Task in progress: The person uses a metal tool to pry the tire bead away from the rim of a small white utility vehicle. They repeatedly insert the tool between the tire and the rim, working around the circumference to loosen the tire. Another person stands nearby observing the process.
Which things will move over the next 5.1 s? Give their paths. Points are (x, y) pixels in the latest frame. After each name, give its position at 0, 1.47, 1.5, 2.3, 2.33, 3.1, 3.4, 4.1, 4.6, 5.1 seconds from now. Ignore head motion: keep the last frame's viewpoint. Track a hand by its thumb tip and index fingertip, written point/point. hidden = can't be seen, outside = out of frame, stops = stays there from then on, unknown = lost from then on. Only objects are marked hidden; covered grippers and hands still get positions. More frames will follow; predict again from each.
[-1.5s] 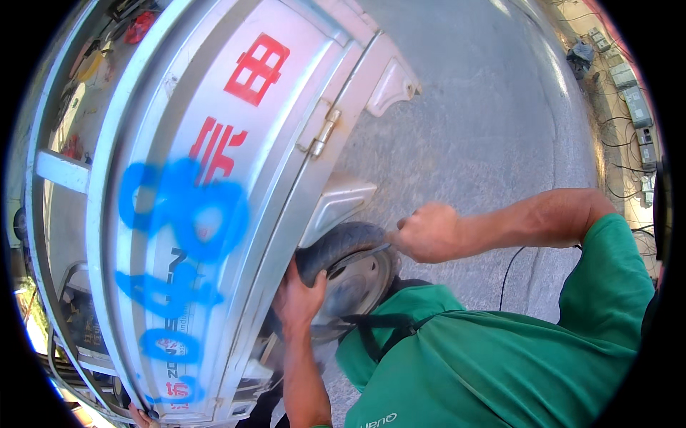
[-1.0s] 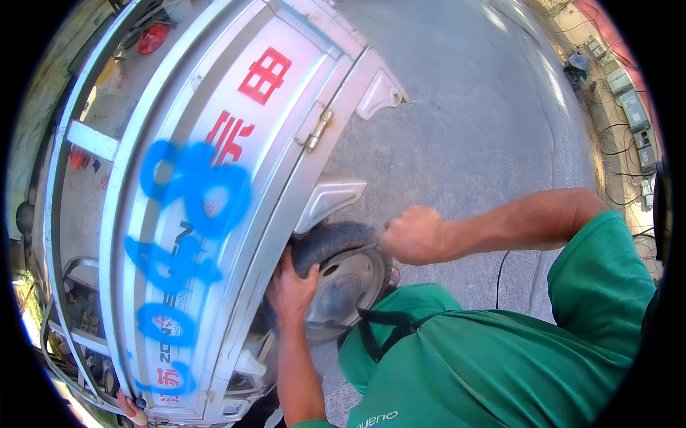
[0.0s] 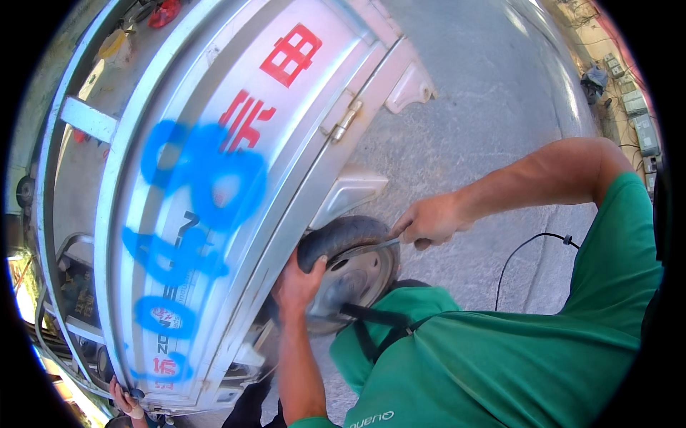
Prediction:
silver tire lever: (375, 246) (369, 252) (371, 258) (378, 291) (380, 291) (383, 331) (375, 320) (389, 279) (434, 256) (425, 241)
wheel with black tire: (346, 274) (343, 269) (344, 272) (347, 299) (348, 296) (358, 313) (358, 305) (367, 295) (374, 290) (370, 287)
left hand: (324, 259)/(297, 238) (327, 251)/(302, 234) (328, 252)/(302, 234) (342, 259)/(315, 242) (340, 254)/(313, 240) (332, 271)/(303, 259) (327, 263)/(293, 256) (325, 257)/(299, 250) (328, 254)/(302, 249) (323, 251)/(300, 249)
right hand: (405, 241)/(392, 241) (397, 263)/(381, 255) (398, 270)/(381, 258) (400, 313)/(398, 312) (399, 316)/(395, 311) (397, 350)/(385, 324) (393, 343)/(386, 314) (420, 284)/(414, 274) (459, 262)/(453, 255) (446, 237)/(446, 233)

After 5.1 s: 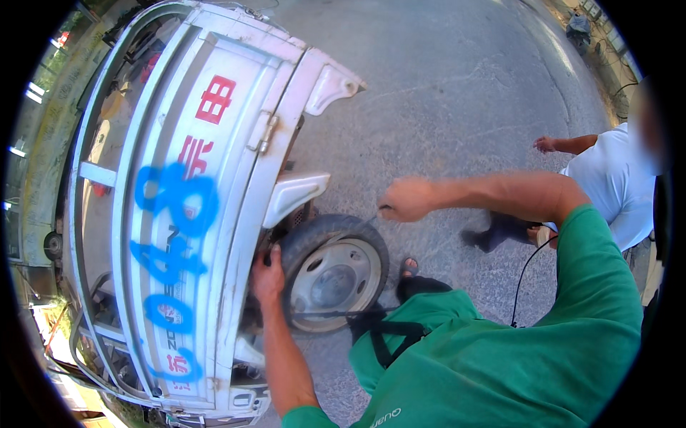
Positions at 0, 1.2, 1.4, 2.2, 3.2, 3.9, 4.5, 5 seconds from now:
silver tire lever: (364, 223) (333, 208) (326, 207) (333, 216) (333, 216) (355, 261) (354, 280) (376, 267)
wheel with black tire: (332, 276) (311, 264) (311, 265) (308, 263) (305, 260) (324, 274) (332, 279) (333, 282)
left hand: (277, 247)/(266, 249) (269, 247)/(255, 249) (265, 245)/(250, 248) (265, 247)/(250, 249) (263, 244)/(249, 246) (271, 248)/(260, 251) (272, 259)/(258, 259) (272, 262)/(258, 262)
right hand: (383, 214)/(389, 211) (340, 202)/(357, 193) (336, 204)/(355, 193) (342, 212)/(343, 217) (338, 215)/(344, 215) (372, 272)/(365, 266) (376, 300)/(372, 290) (398, 282)/(400, 275)

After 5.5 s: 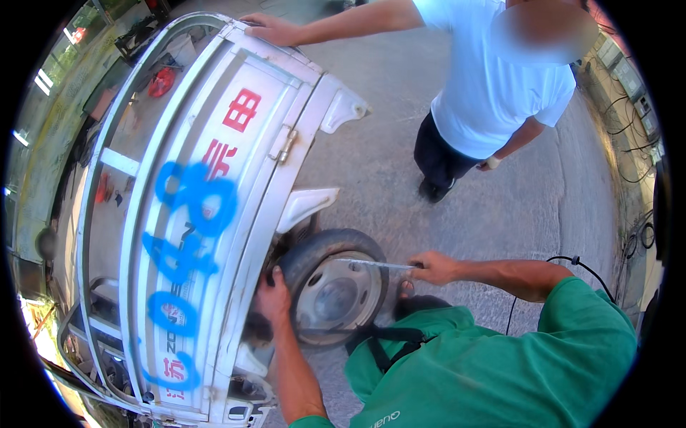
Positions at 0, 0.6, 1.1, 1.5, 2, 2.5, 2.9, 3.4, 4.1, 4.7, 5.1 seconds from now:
silver tire lever: (386, 265) (402, 257) (428, 244) (408, 288) (367, 312) (285, 371) (270, 351) (262, 344) (291, 326) (400, 232) (406, 167)
long dark pry bar: (327, 331) (327, 331) (352, 326) (363, 330) (358, 342) (364, 341) (358, 347) (385, 397) outside (320, 420) (360, 390)
wheel with black tire: (333, 290) (330, 288) (329, 284) (340, 280) (337, 275) (341, 293) (341, 292) (330, 294) (336, 294) (340, 287) (340, 287)
left hand: (278, 267)/(265, 272) (317, 334)/(311, 335) (340, 321)/(336, 329) (343, 325)/(340, 330) (342, 336)/(341, 339) (343, 334)/(343, 339) (342, 337)/(344, 339) (386, 385)/(384, 390) (344, 427)/(340, 427) (310, 417)/(310, 408) (371, 377)/(367, 375)
right hand: (410, 274)/(412, 272) (427, 264)/(425, 267) (450, 257)/(454, 259) (434, 300)/(440, 301) (385, 317)/(384, 309) (301, 347)/(295, 342) (287, 334)/(281, 330) (283, 324)/(275, 318) (320, 299)/(313, 296) (437, 229)/(432, 223) (440, 183)/(437, 188)

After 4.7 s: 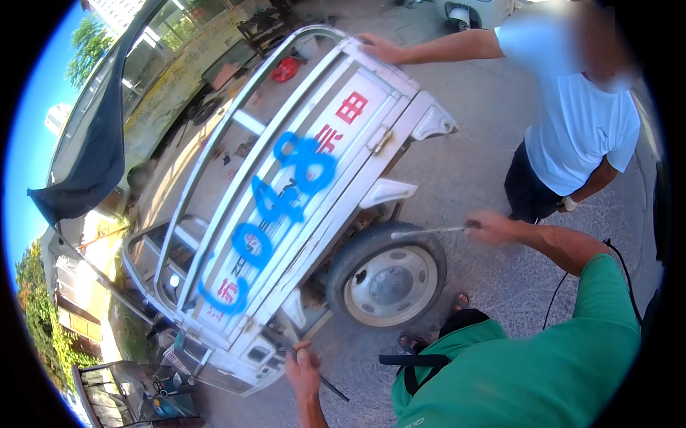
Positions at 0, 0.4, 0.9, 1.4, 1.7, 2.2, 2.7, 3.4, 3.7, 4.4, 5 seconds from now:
silver tire lever: (437, 230) (452, 177) (505, 205) (481, 263) (479, 274) (481, 266) (476, 267) (433, 248) (411, 231) (432, 215) (437, 223)
long dark pry bar: (311, 368) (351, 359) (324, 259) (336, 156) (336, 143) (349, 146) (332, 170) stops
left hand: (303, 351)/(308, 346) (367, 341)/(367, 342) (352, 244)/(342, 247) (352, 149)/(341, 154) (349, 136)/(342, 134) (364, 140)/(358, 126) (345, 181)/(342, 164) (353, 266)/(331, 249) (394, 238)/(383, 213) (373, 237)/(358, 219) (369, 236)/(351, 220)
right hand: (468, 235)/(467, 230) (478, 195)/(478, 201) (508, 230)/(506, 237) (479, 284)/(478, 290) (475, 298)/(474, 302) (476, 288)/(474, 290) (473, 290)/(472, 296) (444, 272)/(447, 275) (426, 256)/(428, 258) (459, 216)/(458, 215) (463, 218)/(457, 221)

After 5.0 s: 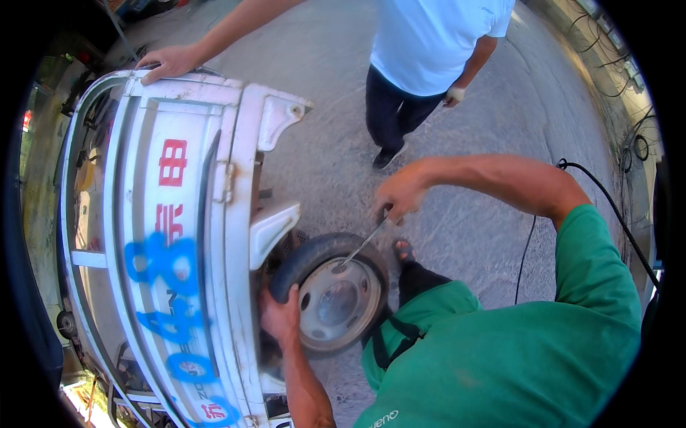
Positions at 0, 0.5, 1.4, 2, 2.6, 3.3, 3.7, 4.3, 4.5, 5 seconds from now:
silver tire lever: (364, 242) (341, 240) (299, 226) (309, 222) (299, 242) (284, 241) (283, 236) (308, 263) (295, 256) (339, 286)
wheel with black tire: (331, 296) (327, 296) (314, 289) (315, 292) (317, 295) (309, 291) (310, 288) (311, 293) (309, 294) (313, 299)
left hand: (295, 289)/(265, 283) (291, 291)/(261, 287) (285, 288)/(256, 284) (284, 291)/(255, 289) (285, 295)/(257, 294) (279, 293)/(251, 291) (282, 290)/(253, 289) (278, 301)/(251, 301) stops
right hand: (394, 222)/(384, 222) (369, 224)/(355, 225) (305, 201)/(305, 210) (323, 205)/(318, 209) (314, 219)/(309, 222) (292, 222)/(296, 225) (289, 217)/(294, 221) (329, 263)/(316, 257) (309, 254)/(304, 251) (361, 303)/(351, 280)

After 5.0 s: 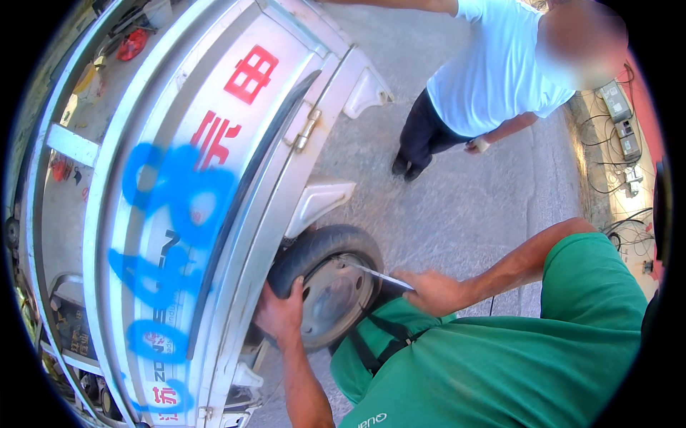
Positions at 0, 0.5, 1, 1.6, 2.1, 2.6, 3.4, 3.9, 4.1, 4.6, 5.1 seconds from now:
silver tire lever: (384, 277) (362, 284) (373, 286) (396, 261) (383, 234) (360, 237) (368, 259) (351, 267) (354, 271) (362, 280) (373, 289)
wheel with black tire: (327, 289) (340, 290) (342, 298) (348, 296) (347, 295) (347, 296) (333, 295) (331, 301) (330, 303) (329, 302) (341, 300)
left hand: (295, 282)/(260, 276) (303, 285)/(268, 279) (309, 292)/(275, 273) (321, 276)/(289, 258) (326, 267)/(301, 241) (320, 271)/(297, 242) (319, 265)/(296, 238) (318, 267)/(294, 241) (314, 269)/(288, 243) (316, 272)/(293, 244) (317, 270)/(294, 246)
right hand: (408, 297)/(396, 273) (387, 314)/(380, 297) (402, 305)/(395, 291) (434, 266)/(416, 256) (420, 222)/(407, 217) (384, 207)/(383, 205) (397, 264)/(397, 256) (383, 266)/(384, 260) (385, 269)/(388, 269) (386, 296)/(369, 276) (397, 305)/(378, 283)

